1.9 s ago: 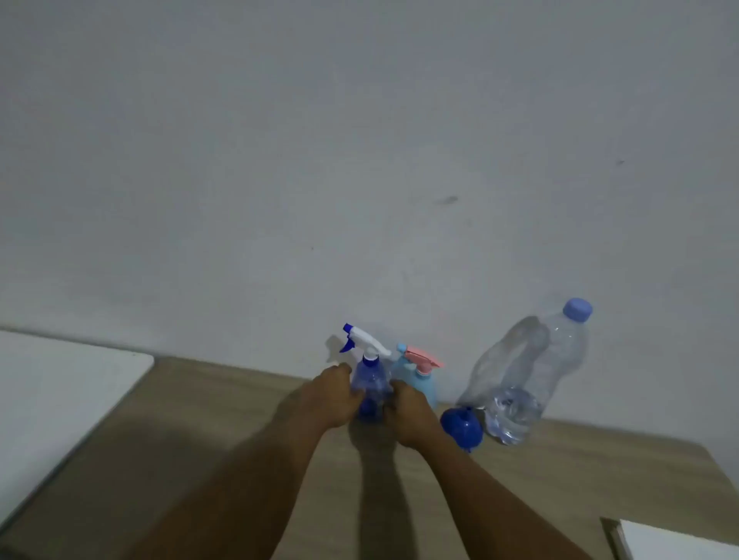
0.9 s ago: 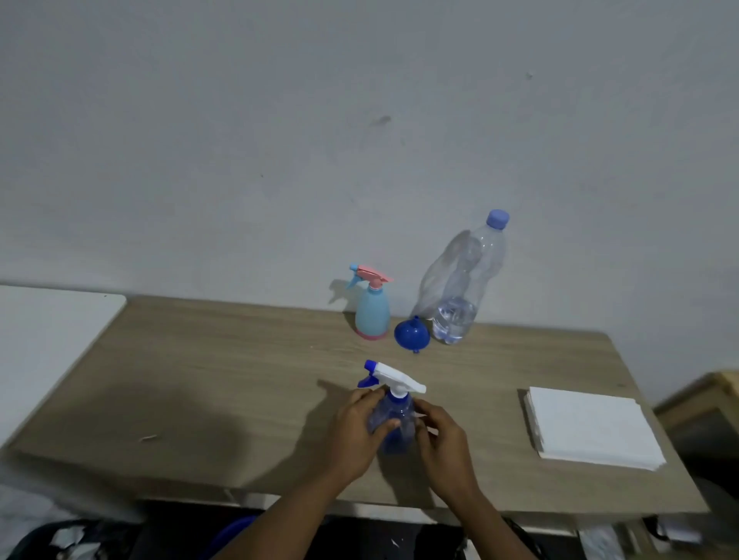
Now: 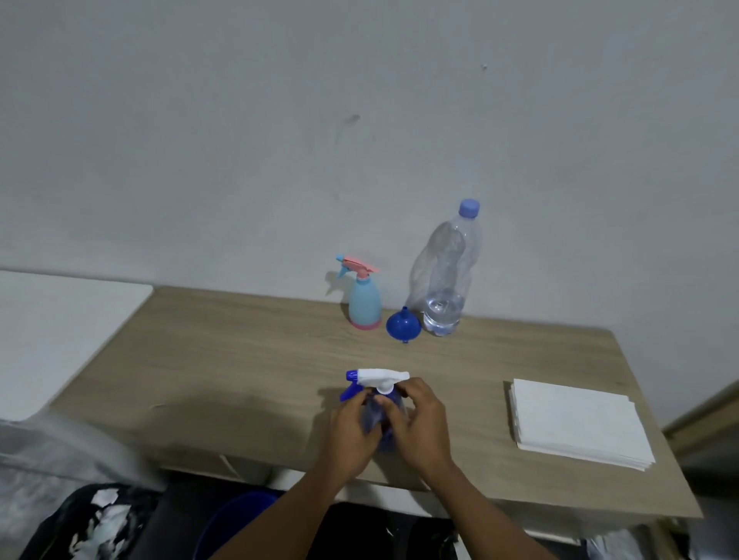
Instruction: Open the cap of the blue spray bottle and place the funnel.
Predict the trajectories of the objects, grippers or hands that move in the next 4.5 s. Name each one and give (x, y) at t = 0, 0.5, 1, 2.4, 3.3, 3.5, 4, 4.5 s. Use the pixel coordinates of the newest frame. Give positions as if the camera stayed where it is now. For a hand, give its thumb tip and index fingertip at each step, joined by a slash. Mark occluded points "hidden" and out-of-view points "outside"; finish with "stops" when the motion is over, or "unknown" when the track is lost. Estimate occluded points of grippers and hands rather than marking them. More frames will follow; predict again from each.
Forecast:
translucent blue spray bottle body: (385, 420) (382, 418) (380, 418) (382, 413) stops
white and blue spray head: (378, 379) (377, 380) (376, 379) (431, 375) (423, 379) stops
blue funnel: (403, 324) (403, 324) (403, 324) (403, 324) (399, 320) (394, 325) (391, 328) (420, 358)
left hand: (380, 418)/(378, 391) (373, 423)/(378, 393) (371, 425)/(378, 395) (383, 418)/(377, 382) stops
right hand: (382, 395)/(385, 388) (376, 398)/(388, 390) (372, 390)/(389, 385) (430, 378)/(443, 399) (402, 318)/(405, 314) (403, 321)/(404, 323) (384, 337)/(399, 318) (411, 364)/(427, 340)

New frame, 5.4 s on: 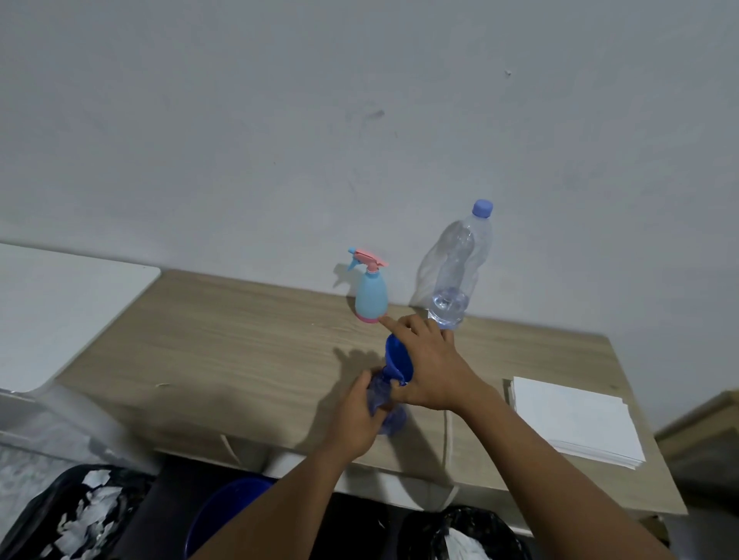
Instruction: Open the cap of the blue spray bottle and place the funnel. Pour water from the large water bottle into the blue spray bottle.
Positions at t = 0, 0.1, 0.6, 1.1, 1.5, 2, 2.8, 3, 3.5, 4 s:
large clear water bottle: (462, 267) (462, 267) (462, 267) (462, 267) (461, 271) (507, 272) (503, 389) (500, 391) stops
light blue bottle cap: (483, 208) (483, 208) (483, 208) (483, 208) (483, 209) (546, 207) (547, 327) stops
left hand: (387, 405)/(386, 372) (388, 405)/(388, 373) (391, 407)/(389, 374) (354, 313)/(344, 289) (479, 236)/(452, 213) (541, 247)/(513, 212) (550, 384)/(519, 326) (552, 387)/(523, 326) (542, 379)/(515, 322) (538, 378)/(513, 323)
right hand: (388, 388)/(379, 319) (376, 392)/(380, 317) (374, 397)/(397, 314) (456, 306)/(473, 284) (479, 255)/(494, 238) (534, 275)/(555, 240) (565, 381)/(559, 346) (534, 328)/(553, 317) (526, 322)/(548, 307) (530, 324)/(550, 311)

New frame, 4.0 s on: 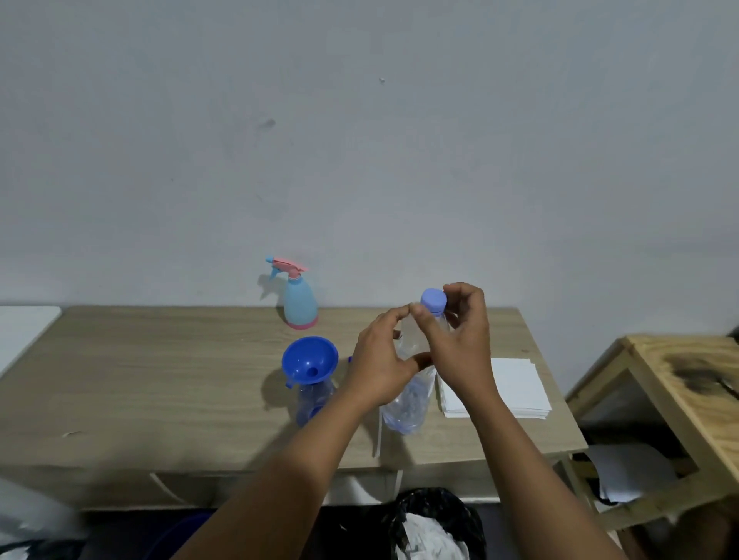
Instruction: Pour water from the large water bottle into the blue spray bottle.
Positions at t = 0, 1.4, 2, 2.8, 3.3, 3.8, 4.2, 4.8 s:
translucent blue spray bottle body: (314, 400) (314, 400) (316, 405) (318, 411) (316, 412) (319, 411) (323, 410) (327, 408)
large clear water bottle: (413, 372) (418, 363) (412, 362) (429, 422) (454, 427) (463, 423) (468, 420) (440, 379)
light blue bottle cap: (433, 300) (432, 437) hidden hidden (433, 438) stops
left hand: (436, 351)/(412, 305) (438, 356)/(408, 302) (410, 335)/(375, 302) (329, 379)/(300, 350) (331, 377)/(296, 343) (334, 374)/(298, 341) (338, 372)/(302, 341) (338, 376)/(308, 343)
right hand: (419, 304)/(437, 289) (422, 436)/(437, 416) (392, 360)/(445, 320) (365, 395)/(354, 323) (375, 404)/(351, 335) (377, 397)/(353, 333) (382, 396)/(357, 333) (398, 357)/(406, 286)

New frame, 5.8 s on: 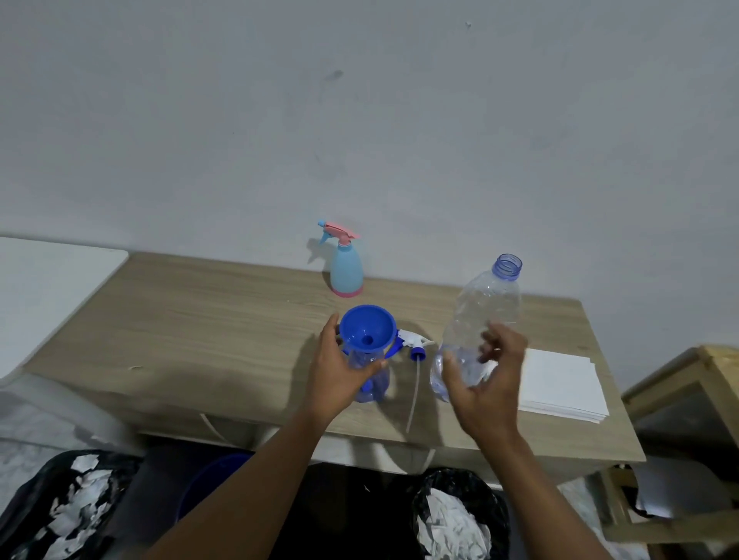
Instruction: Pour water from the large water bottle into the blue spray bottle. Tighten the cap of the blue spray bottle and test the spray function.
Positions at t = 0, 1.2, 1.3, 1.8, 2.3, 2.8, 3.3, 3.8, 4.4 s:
translucent blue spray bottle body: (369, 378) (317, 371) (317, 370) (316, 367) (309, 361) (317, 363) (325, 364) (318, 364) (317, 365)
white and blue spray head: (412, 342) (412, 342) (412, 342) (412, 342) (397, 332) (375, 278) (323, 246) (314, 324) (318, 319)
blue funnel: (368, 330) (384, 356) (378, 366) (360, 386) (355, 391) stops
left hand: (386, 364)/(352, 317) (323, 365)/(310, 343) (322, 365)/(309, 343) (323, 362)/(308, 340) (316, 357)/(301, 334) (327, 361)/(313, 337) (330, 359)/(319, 339) (319, 361)/(325, 339) (315, 366)/(318, 337)
right hand: (445, 352)/(487, 321) (368, 371)/(398, 342) (364, 388)/(386, 356) (347, 410)/(365, 368) (395, 350)/(401, 344) (379, 296)/(393, 281) (323, 267)/(328, 253) (313, 342)/(318, 332) (313, 345)/(318, 330)

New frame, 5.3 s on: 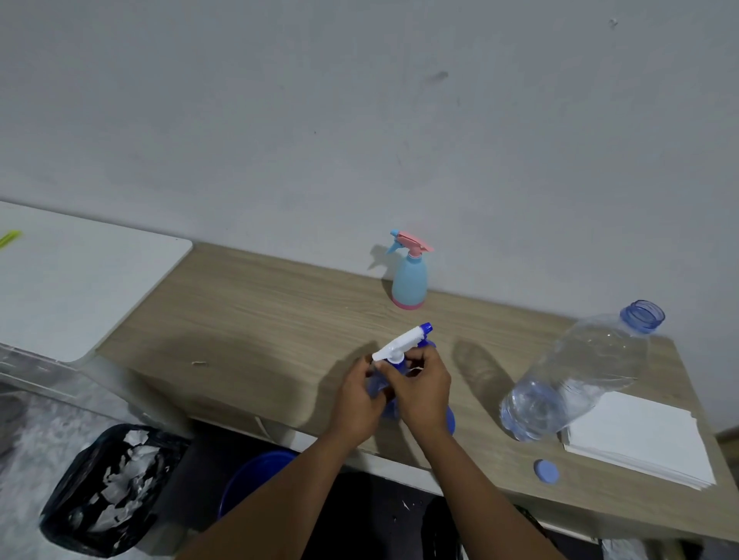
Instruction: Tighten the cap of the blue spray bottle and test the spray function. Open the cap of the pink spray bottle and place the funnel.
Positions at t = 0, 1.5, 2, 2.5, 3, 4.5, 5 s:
translucent blue spray bottle body: (387, 389) (385, 389) (389, 401) (412, 503) (445, 513) (367, 276) (367, 272)
white and blue spray head: (402, 345) (399, 341) (422, 325) (396, 383) (452, 395) (359, 225) (362, 227)
left hand: (383, 389)/(391, 362) (361, 404)/(338, 362) (342, 414)/(325, 370) (341, 417)/(324, 372) (343, 415)/(324, 371) (345, 416)/(324, 353) (382, 328)/(370, 304)
right hand: (381, 362)/(400, 357) (376, 369)/(413, 333) (408, 320)/(403, 334) (386, 366)/(381, 401) (439, 379)/(434, 405) (355, 234)/(370, 211) (418, 290)/(419, 289)

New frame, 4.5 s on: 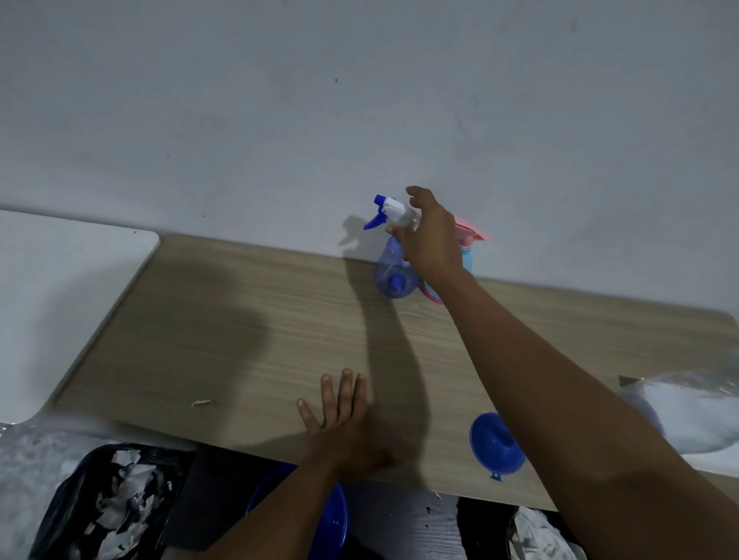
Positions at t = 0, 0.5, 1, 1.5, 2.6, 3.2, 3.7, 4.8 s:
pink and light blue spray bottle: (460, 256) (460, 256) (461, 266) (456, 378) (437, 442) stops
left hand: (401, 455)/(358, 374) (433, 343)/(410, 310) (461, 275)/(442, 249) (464, 396)/(439, 352) (438, 453)/(437, 413) (442, 456)/(437, 411) (447, 457)/(438, 416) (450, 458)/(436, 411)
right hand: (393, 225)/(409, 192) (473, 291)/(471, 288) (484, 282)/(470, 255) (489, 407)/(476, 367) (436, 430)/(450, 411) (444, 440)/(446, 413) (431, 434)/(458, 410) (441, 435)/(453, 415)

